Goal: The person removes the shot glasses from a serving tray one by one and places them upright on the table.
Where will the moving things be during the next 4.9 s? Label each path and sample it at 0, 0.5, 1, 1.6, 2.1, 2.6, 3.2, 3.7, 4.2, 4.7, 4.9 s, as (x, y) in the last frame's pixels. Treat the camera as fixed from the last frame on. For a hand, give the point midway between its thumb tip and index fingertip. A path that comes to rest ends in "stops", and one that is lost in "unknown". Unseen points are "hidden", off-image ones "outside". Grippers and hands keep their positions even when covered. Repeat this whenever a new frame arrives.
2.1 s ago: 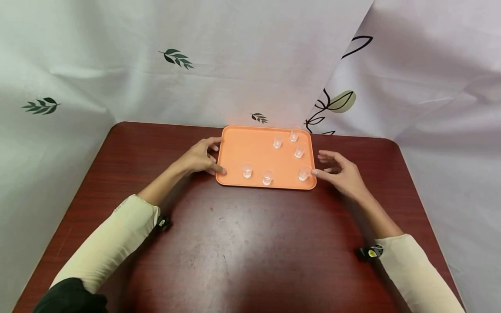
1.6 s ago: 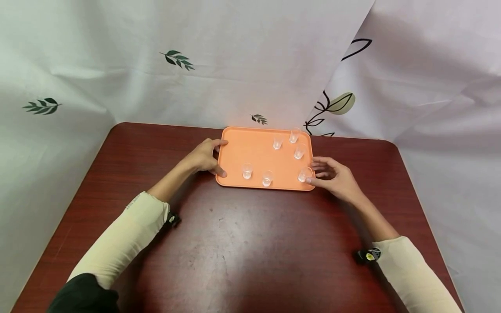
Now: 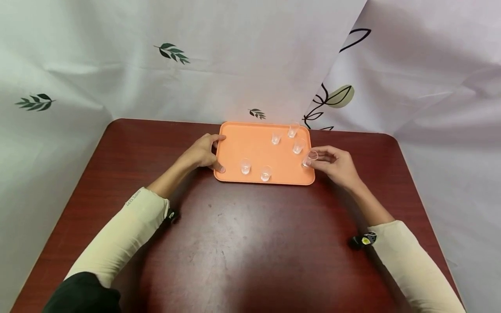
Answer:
clear shot glass: (310, 160) (320, 147) (327, 137) (327, 133) stops
right hand: (307, 157) (319, 143) (325, 133) (326, 129) (328, 129) (333, 136) (327, 145) (311, 145) (299, 145) stops

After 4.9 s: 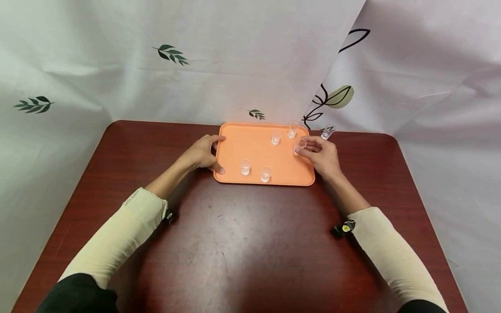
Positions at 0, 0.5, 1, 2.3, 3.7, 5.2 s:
clear shot glass: (300, 147) (310, 146) (324, 141) (342, 136) stops
right hand: (298, 144) (308, 140) (321, 137) (343, 132) (346, 141) (312, 143)

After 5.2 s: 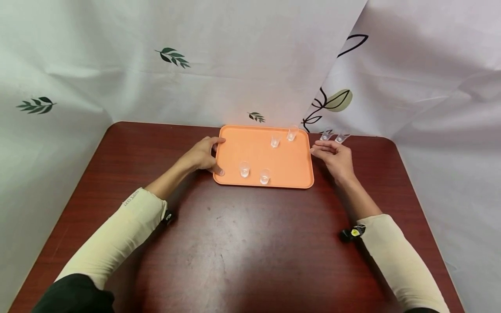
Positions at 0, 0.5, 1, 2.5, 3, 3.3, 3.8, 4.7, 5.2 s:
clear shot glass: (292, 134) (292, 134) (292, 134) (299, 142) (307, 146) (313, 147) (322, 149) (341, 150) (350, 144)
right hand: (311, 146) (300, 140) (295, 133) (297, 137) (306, 141) (312, 143) (322, 144) (341, 146) (352, 141)

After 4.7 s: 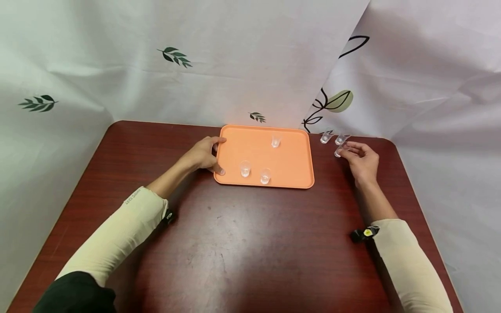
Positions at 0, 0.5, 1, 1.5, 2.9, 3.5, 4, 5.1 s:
clear shot glass: (341, 150) (351, 145) (355, 142) stops
right hand: (341, 146) (352, 141) (357, 137) (357, 138) (349, 151) (329, 148) (308, 152) (271, 172)

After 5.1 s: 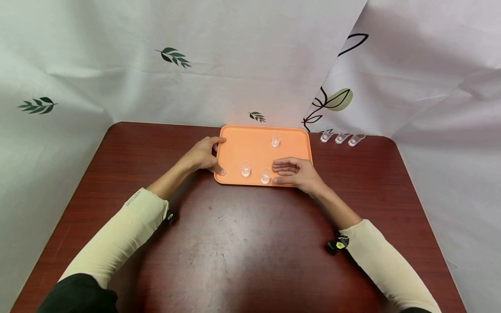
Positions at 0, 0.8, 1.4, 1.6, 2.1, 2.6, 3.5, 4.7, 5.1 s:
clear shot glass: (266, 177) (267, 176) (273, 173) (277, 172) (294, 167) (310, 162) (342, 156) (360, 151) (361, 150)
right hand: (271, 172) (261, 175) (268, 173) (272, 171) (289, 164) (307, 158) (339, 151) (358, 147) (361, 148)

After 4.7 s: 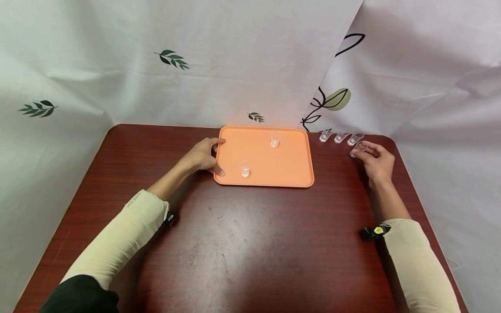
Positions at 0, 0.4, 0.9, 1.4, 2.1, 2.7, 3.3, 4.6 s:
right hand: (357, 146) (360, 147) (363, 152) (361, 158) (341, 157) (321, 149) (304, 144) (274, 136)

